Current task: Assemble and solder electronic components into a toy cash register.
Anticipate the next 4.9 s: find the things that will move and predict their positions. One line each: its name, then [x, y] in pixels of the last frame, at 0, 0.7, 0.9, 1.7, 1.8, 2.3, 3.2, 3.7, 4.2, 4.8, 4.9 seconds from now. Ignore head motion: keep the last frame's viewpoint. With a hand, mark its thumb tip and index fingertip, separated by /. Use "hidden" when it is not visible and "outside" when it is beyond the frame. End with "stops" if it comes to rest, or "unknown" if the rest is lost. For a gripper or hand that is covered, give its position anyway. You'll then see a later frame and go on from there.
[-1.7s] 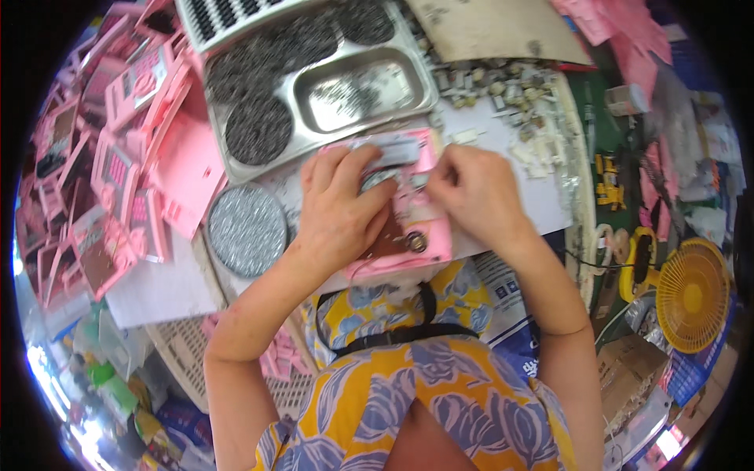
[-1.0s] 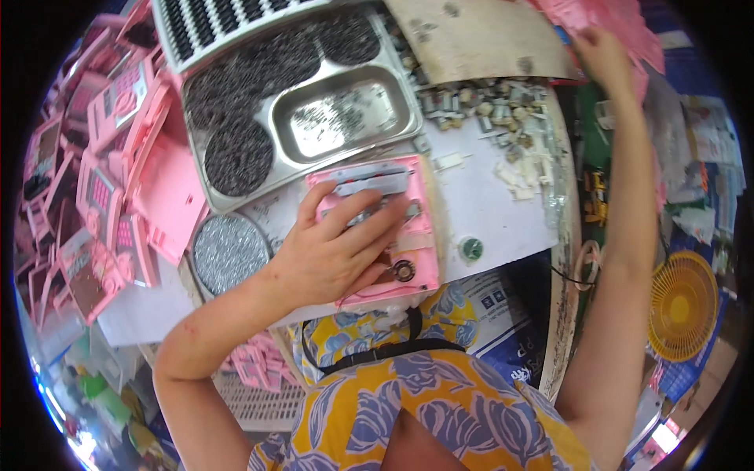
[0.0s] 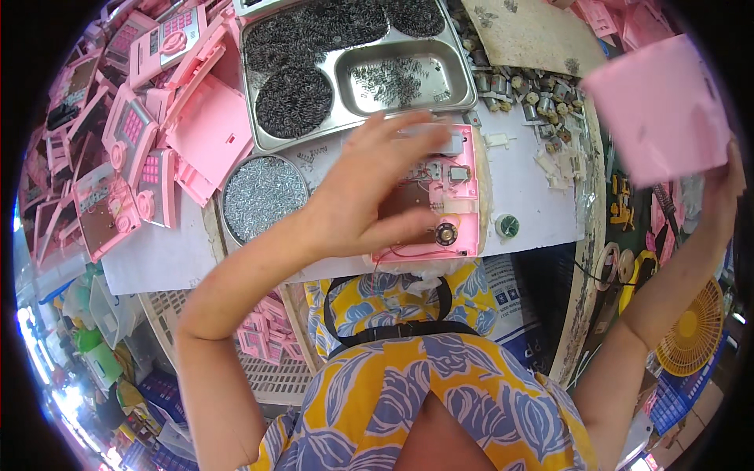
pink plastic back cover: [660, 110] [431, 187] [425, 191] [419, 190] stops
gray electric screwdriver: hidden hidden hidden hidden hidden [566, 44] [637, 283] [617, 287] [583, 316] [633, 299] [640, 291]
left hand: [431, 230]/[441, 128] [394, 224]/[366, 154] [393, 232]/[362, 166] [282, 208]/[274, 197] [276, 202]/[269, 200] [311, 199]/[301, 200] [433, 255]/[431, 245] [424, 250]/[414, 243] [453, 256]/[447, 247] [464, 261]/[458, 253] [469, 260]/[462, 254]

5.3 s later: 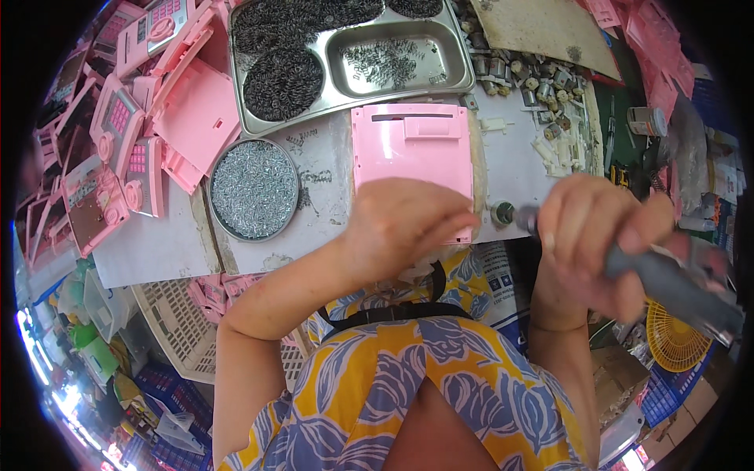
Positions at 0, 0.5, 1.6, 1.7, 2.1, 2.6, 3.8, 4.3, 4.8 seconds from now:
gray electric screwdriver: [654, 271] [598, 191] [580, 76] [581, 75] [591, 75] [295, 203] [340, 14] [285, 84] [315, 110]
left hand: [465, 219]/[457, 211] [446, 202]/[432, 201] [272, 193]/[263, 189] [270, 190]/[261, 188] [254, 187]/[243, 194] [366, 221]/[361, 208] [347, 169]/[344, 159] [293, 179]/[282, 171] [260, 173]/[255, 171]
right hand: [622, 285]/[628, 232] [521, 192]/[531, 161] [497, 79]/[509, 63] [495, 78]/[505, 60] [583, 101]/[545, 43] [514, 292]/[492, 154] [328, 77]/[329, 36] [311, 144]/[338, 99] [308, 174]/[330, 135]

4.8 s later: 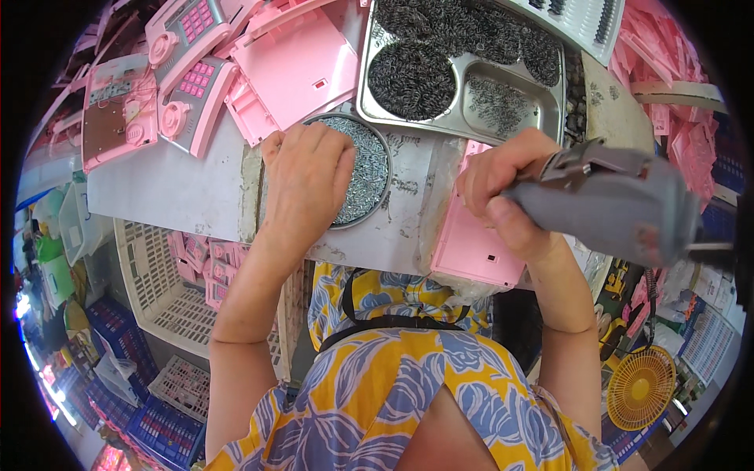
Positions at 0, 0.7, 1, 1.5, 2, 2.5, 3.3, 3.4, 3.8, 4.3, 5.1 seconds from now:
pink plastic back cover: [485, 221] [485, 221] [485, 221] [485, 221] [494, 208] [406, 285] hidden hidden hidden hidden hidden
gray electric screwdriver: [595, 203] [643, 306] [647, 322] [588, 329] [595, 281] [694, 306] [685, 220] [684, 207] [649, 155] stops
pink toy front panel with circuit board: [119, 111] [119, 111] [119, 111] [119, 111] [119, 111] [119, 111] [118, 108] [119, 110] [200, 105] [497, 216] [490, 219]
small white plastic gear: hidden hidden hidden hidden hidden hidden hidden hidden [221, 130] [517, 239] [506, 241]
left hand: [349, 154]/[344, 149] [444, 254]/[450, 245] [450, 261]/[451, 252] [432, 299]/[460, 231] [449, 242]/[478, 201] [391, 255]/[391, 205] [113, 141]/[104, 163] [109, 148]/[108, 160] [176, 191]/[174, 168] [446, 289]/[452, 273] [436, 277]/[445, 270]
right hand: [483, 203]/[503, 176] [607, 358]/[611, 288] [615, 369]/[618, 303] [501, 345]/[518, 301] [495, 321]/[513, 294] [705, 335]/[713, 296] [672, 235]/[667, 186] [667, 226]/[668, 168] [533, 276]/[507, 205] [533, 215]/[523, 221] [520, 224]/[531, 231]

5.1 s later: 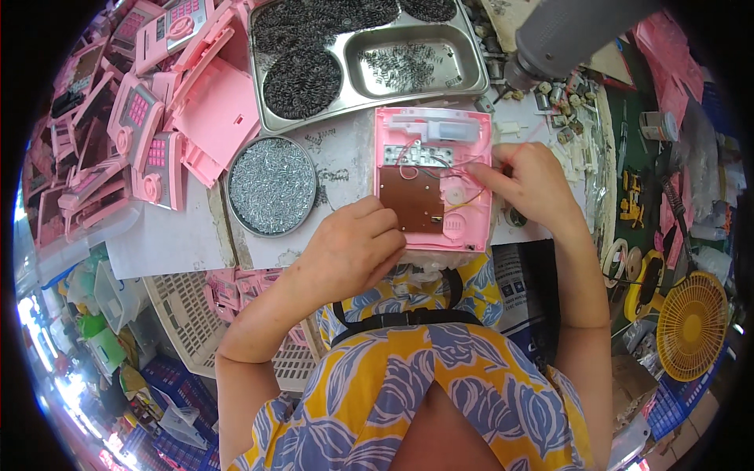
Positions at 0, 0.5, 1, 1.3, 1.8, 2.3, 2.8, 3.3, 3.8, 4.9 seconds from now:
small round black speaker: hidden hidden hidden hidden hidden hidden hidden [473, 191] [453, 225] [455, 224]
white plastic latch: [509, 127] [509, 127] [509, 127] [509, 127] [509, 127] [509, 127] [509, 127] [509, 127] [509, 127] [533, 209]
left hand: [397, 255]/[399, 245] [421, 253]/[423, 236] [445, 246]/[453, 233] [429, 297]/[443, 283] [383, 271]/[373, 272] [390, 260]/[390, 246] [391, 262]/[393, 250] [388, 261]/[390, 249] [383, 263]/[386, 247] [458, 165]/[467, 160]
right hand: [472, 173]/[497, 177] [503, 161]/[502, 175] [508, 317]/[505, 300] [453, 294]/[455, 251] [406, 267]/[403, 247] [417, 252]/[423, 236] outside [493, 179]/[490, 159] [475, 226]/[484, 215] [520, 225]/[523, 193]

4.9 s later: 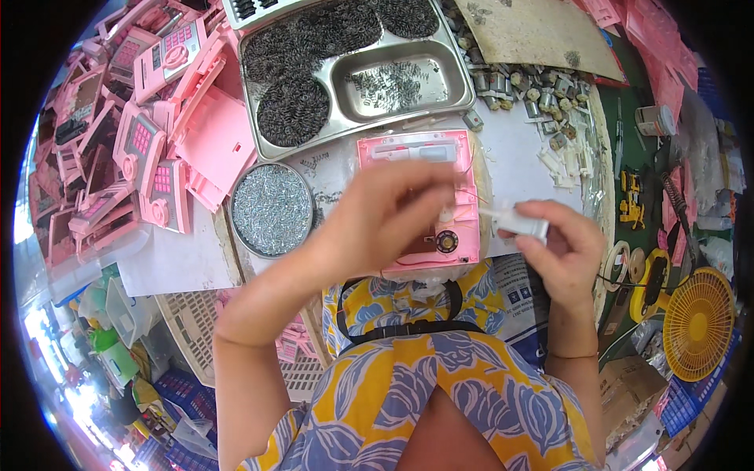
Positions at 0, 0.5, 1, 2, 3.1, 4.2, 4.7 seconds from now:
white plastic latch: [521, 224] [461, 271] [487, 164] [458, 214] stops
small white plastic gear: [445, 214] [447, 254] hidden hidden hidden hidden hidden
left hand: [443, 186]/[453, 179] [435, 258]/[449, 251] [454, 228]/[444, 221] [425, 249]/[424, 242] [438, 234]/[440, 217] outside [457, 6]/[452, 2]
right hand: [511, 239]/[512, 206] [477, 281]/[461, 263] [500, 167]/[476, 154] [481, 222]/[472, 204] [558, 147]/[556, 127] [577, 222]/[573, 210] [568, 223]/[569, 209]

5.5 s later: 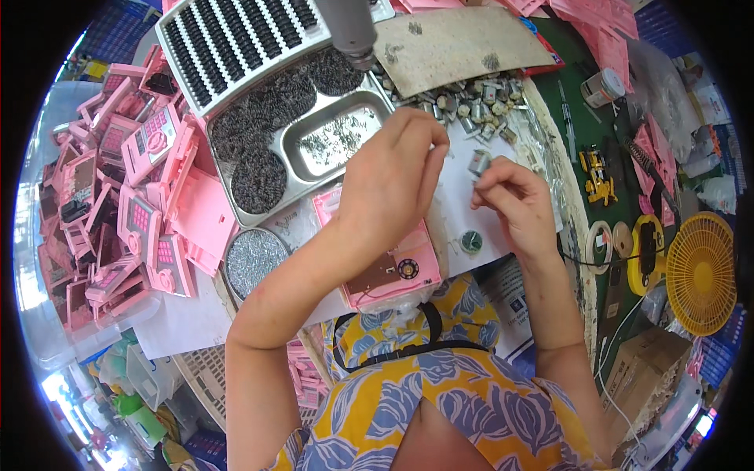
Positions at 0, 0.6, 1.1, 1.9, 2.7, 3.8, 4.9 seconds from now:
small silver motor: [479, 162] [459, 153] [449, 76] [493, 233] [429, 266] [418, 287] [472, 212]
thin black rubber belt: hidden hidden hidden [390, 267] [409, 250] [404, 281] hidden
left hand: [440, 148]/[437, 136] [445, 182]/[450, 168] [423, 151]/[425, 175] [372, 271]/[378, 262] [402, 282]/[400, 251] [399, 294]/[391, 279] [385, 235]/[385, 228]
right hand: [483, 187]/[479, 180] [458, 187]/[455, 178] [450, 102]/[452, 93] [493, 251]/[487, 220] [432, 286]/[421, 243] [417, 299]/[414, 274] [469, 228]/[468, 204]

